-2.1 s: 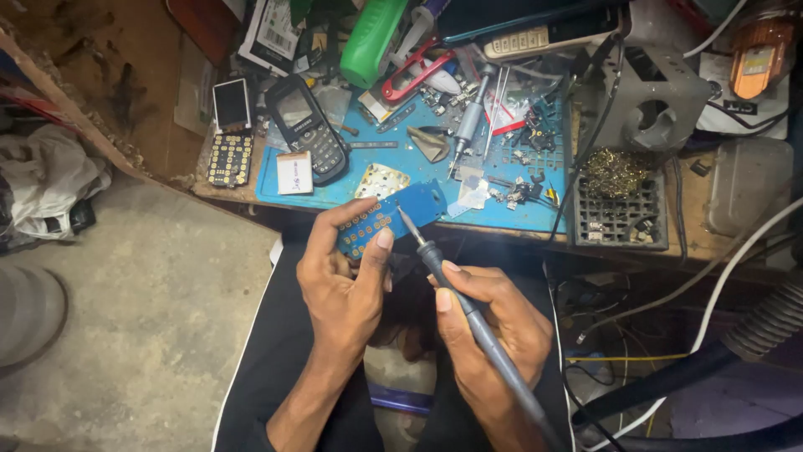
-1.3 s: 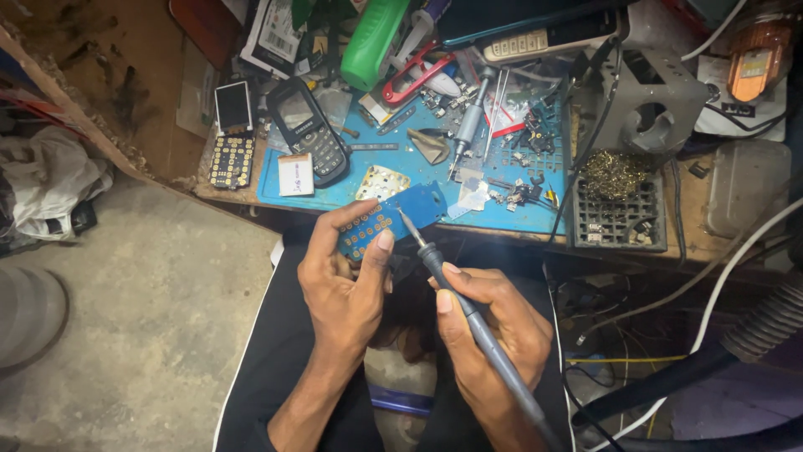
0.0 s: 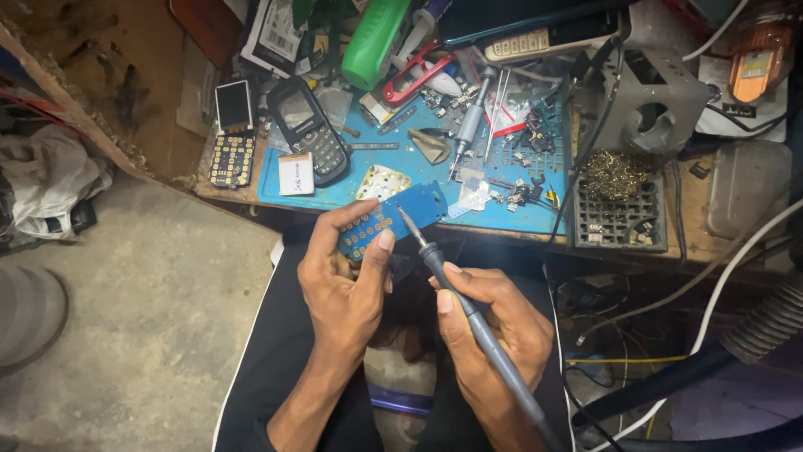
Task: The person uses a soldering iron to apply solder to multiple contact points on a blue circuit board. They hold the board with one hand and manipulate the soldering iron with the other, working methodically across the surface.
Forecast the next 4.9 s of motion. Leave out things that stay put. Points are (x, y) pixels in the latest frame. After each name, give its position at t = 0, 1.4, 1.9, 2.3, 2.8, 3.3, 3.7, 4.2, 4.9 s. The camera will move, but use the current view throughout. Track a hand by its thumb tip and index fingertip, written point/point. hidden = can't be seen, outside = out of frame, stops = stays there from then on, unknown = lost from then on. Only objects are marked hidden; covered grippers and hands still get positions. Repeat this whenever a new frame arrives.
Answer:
right hand: (444, 294)/(449, 272) (452, 299)/(454, 277) (452, 302)/(456, 281) stops

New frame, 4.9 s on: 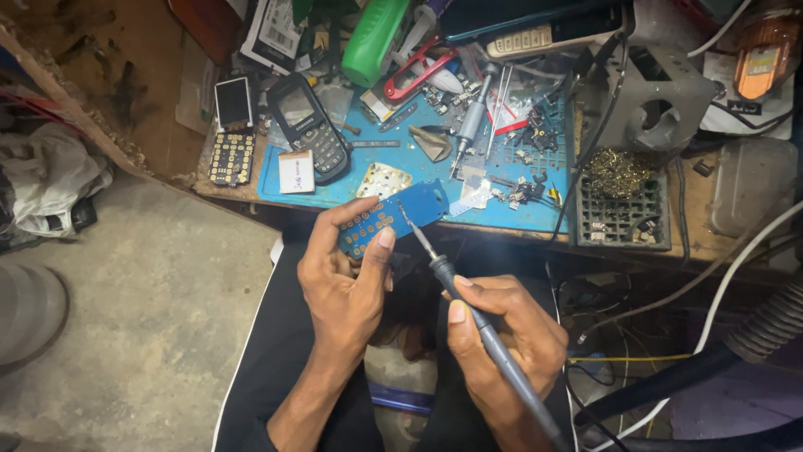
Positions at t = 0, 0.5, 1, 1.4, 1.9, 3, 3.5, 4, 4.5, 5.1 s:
grey soldering iron: (484, 330) (482, 331) (482, 331) (482, 331) (480, 331) (466, 333) (453, 337) (469, 335) stops
right hand: (456, 305)/(460, 285) (451, 307)/(455, 287) (452, 307)/(457, 287) (451, 305)/(456, 285) (450, 306)/(457, 286) (439, 307)/(450, 290) (428, 315)/(439, 295) (442, 310)/(452, 290) stops

